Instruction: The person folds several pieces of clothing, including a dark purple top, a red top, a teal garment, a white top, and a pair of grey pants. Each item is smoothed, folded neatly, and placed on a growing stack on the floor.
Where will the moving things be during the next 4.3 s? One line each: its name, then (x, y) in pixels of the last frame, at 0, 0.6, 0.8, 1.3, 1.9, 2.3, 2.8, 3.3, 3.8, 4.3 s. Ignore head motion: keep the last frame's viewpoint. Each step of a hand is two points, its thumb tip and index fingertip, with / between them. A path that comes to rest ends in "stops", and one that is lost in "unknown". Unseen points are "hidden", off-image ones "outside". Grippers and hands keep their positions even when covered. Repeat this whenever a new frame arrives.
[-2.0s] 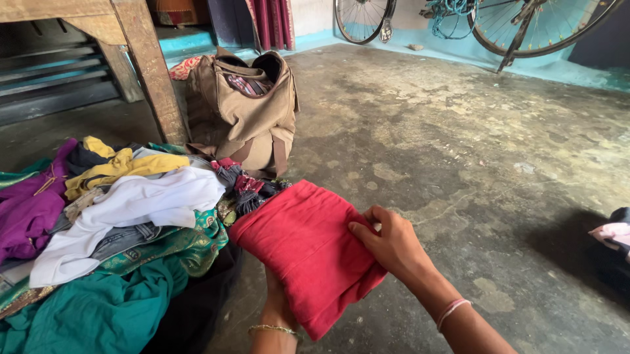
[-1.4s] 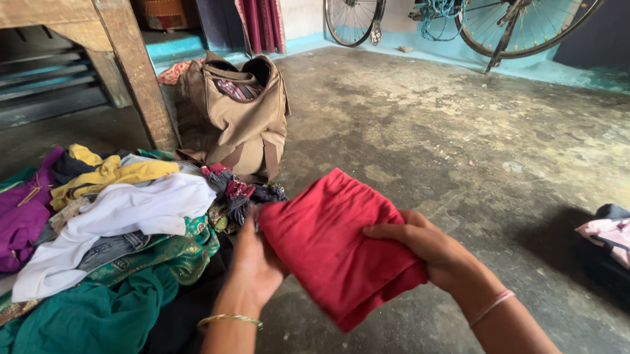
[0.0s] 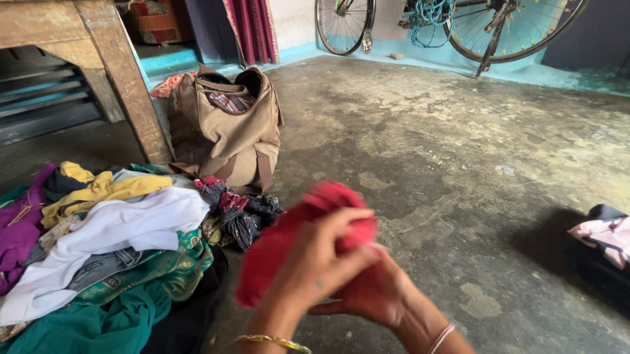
red top: (300, 236) (359, 245) (392, 223) (305, 210) (541, 233) outside outside outside outside outside
left hand: (375, 249)/(370, 213) (375, 248)/(345, 224) (328, 206)/(330, 196) (238, 203)/(282, 181) (463, 175)/(503, 183) (626, 186)/outside outside outside outside outside
right hand: (358, 234)/(318, 241) (390, 234)/(358, 231) (420, 202)/(387, 203) (399, 202)/(390, 194) outside/(597, 195) outside outside outside outside outside

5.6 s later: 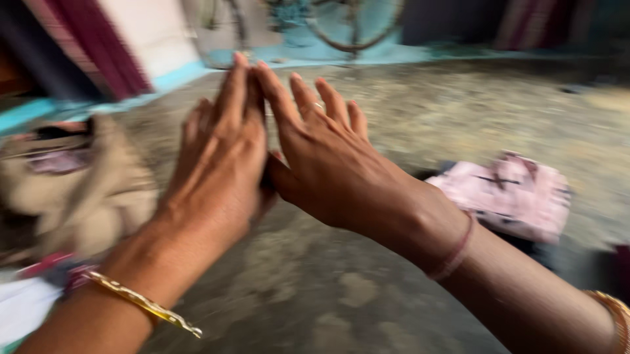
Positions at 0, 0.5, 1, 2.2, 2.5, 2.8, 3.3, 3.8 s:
teal drawstring garment: hidden outside outside outside outside outside outside (62, 338)
left hand: (264, 181)/(257, 82) outside outside outside outside outside outside/(4, 289) outside
right hand: (268, 162)/(273, 68) outside outside outside outside (141, 140)/(123, 144) (228, 195)/(230, 195) (230, 169)/(225, 171)

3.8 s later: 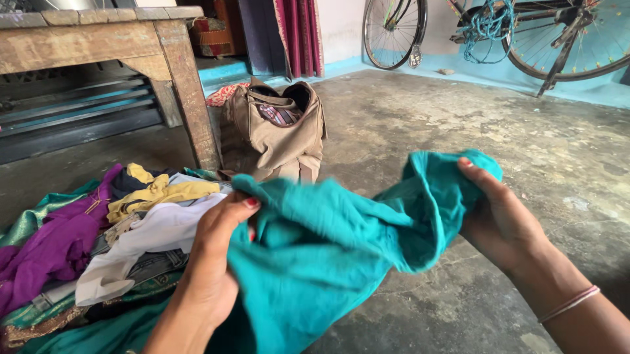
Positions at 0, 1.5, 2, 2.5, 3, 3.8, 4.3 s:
teal drawstring garment: (320, 261) (337, 228) (350, 178) (377, 150) (387, 181) (406, 181) (410, 182)
left hand: (254, 204)/(258, 210) (331, 85)/(326, 72) (257, 59)/(255, 56) (156, 73)/(155, 75) (189, 108)/(203, 99) (205, 90)/(215, 82) (234, 91)/(233, 94)
right hand: (462, 171)/(447, 171) (387, 169)/(393, 117) (459, 186)/(453, 170) (534, 101)/(540, 85) (541, 119)/(541, 95) (583, 69)/(578, 60) (586, 85)/(583, 86)

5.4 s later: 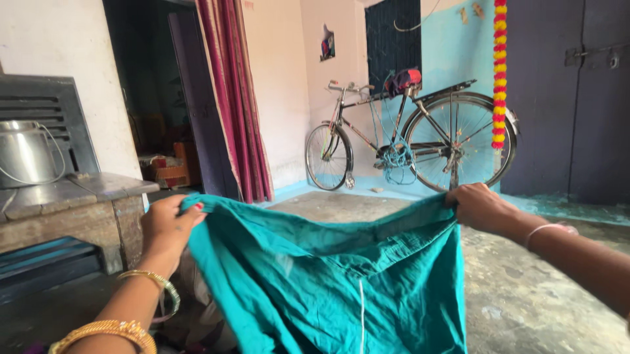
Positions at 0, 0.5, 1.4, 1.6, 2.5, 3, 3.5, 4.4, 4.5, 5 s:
teal drawstring garment: (335, 290) (306, 262) (300, 216) (324, 215) (307, 249) (303, 234) (279, 210) (315, 116) (316, 106) (282, 172)
left hand: (201, 206)/(201, 202) (171, 160)/(165, 157) (139, 113)/(131, 124) (120, 114)/(110, 123) (294, 114)/(299, 135) (288, 131)/(299, 123) (210, 89)/(209, 85) outside outside (221, 18)/(196, 13)
right hand: (461, 212)/(448, 209) (434, 140)/(424, 154) (445, 87)/(443, 86) (495, 83)/(476, 87) (309, 110)/(305, 116) (284, 113)/(299, 88) (346, 134)/(347, 142) outside outside (284, 10)/(293, 19)

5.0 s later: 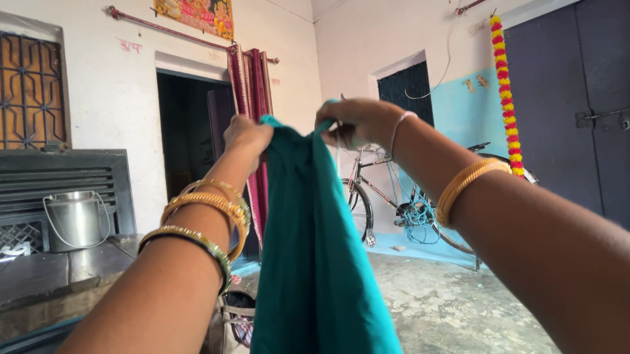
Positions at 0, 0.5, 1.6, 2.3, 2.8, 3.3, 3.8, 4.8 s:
teal drawstring garment: (315, 251) (323, 251) (363, 249) (357, 237) (378, 244) (376, 242) (371, 243) (379, 337)
left hand: (269, 128)/(249, 123) (319, 114)/(303, 104) (351, 256)/(316, 243) (343, 257)/(342, 255) (363, 266)/(340, 252) (361, 257)/(363, 250) (364, 267)/(339, 263) (356, 272)/(352, 263)
right hand: (318, 118)/(326, 124) (316, 82)/(321, 108) (337, 116)/(353, 109) (347, 97)/(344, 104) (373, 109)/(373, 119) (354, 96)/(358, 103) (379, 110)/(381, 115) (385, 287)/(374, 288)

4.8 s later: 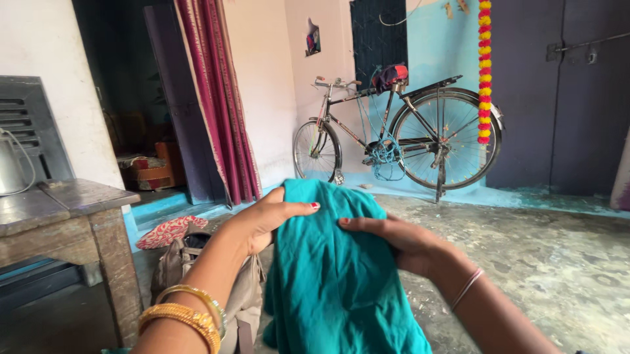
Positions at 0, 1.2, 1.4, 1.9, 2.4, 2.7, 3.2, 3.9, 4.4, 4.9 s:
teal drawstring garment: (340, 270) (344, 270) (341, 270) (313, 290) (326, 295) (316, 303) (325, 318) (305, 307) (278, 287) (408, 270)
left hand: (316, 205)/(312, 196) (311, 207)/(298, 195) (316, 199)/(278, 180) (302, 203)/(279, 203) (315, 239)/(299, 222) (317, 219)/(304, 205) (312, 216)/(311, 196) (350, 283)/(348, 285) (344, 318)/(315, 294) outside
right hand: (347, 219)/(335, 221) (356, 183)/(338, 205) (346, 181)/(328, 206) (332, 237)/(323, 228) (328, 229)/(318, 227) (341, 208)/(355, 175) (320, 226)/(312, 198) (275, 201)/(289, 184) (366, 182)/(371, 182) (435, 186)/(445, 187)

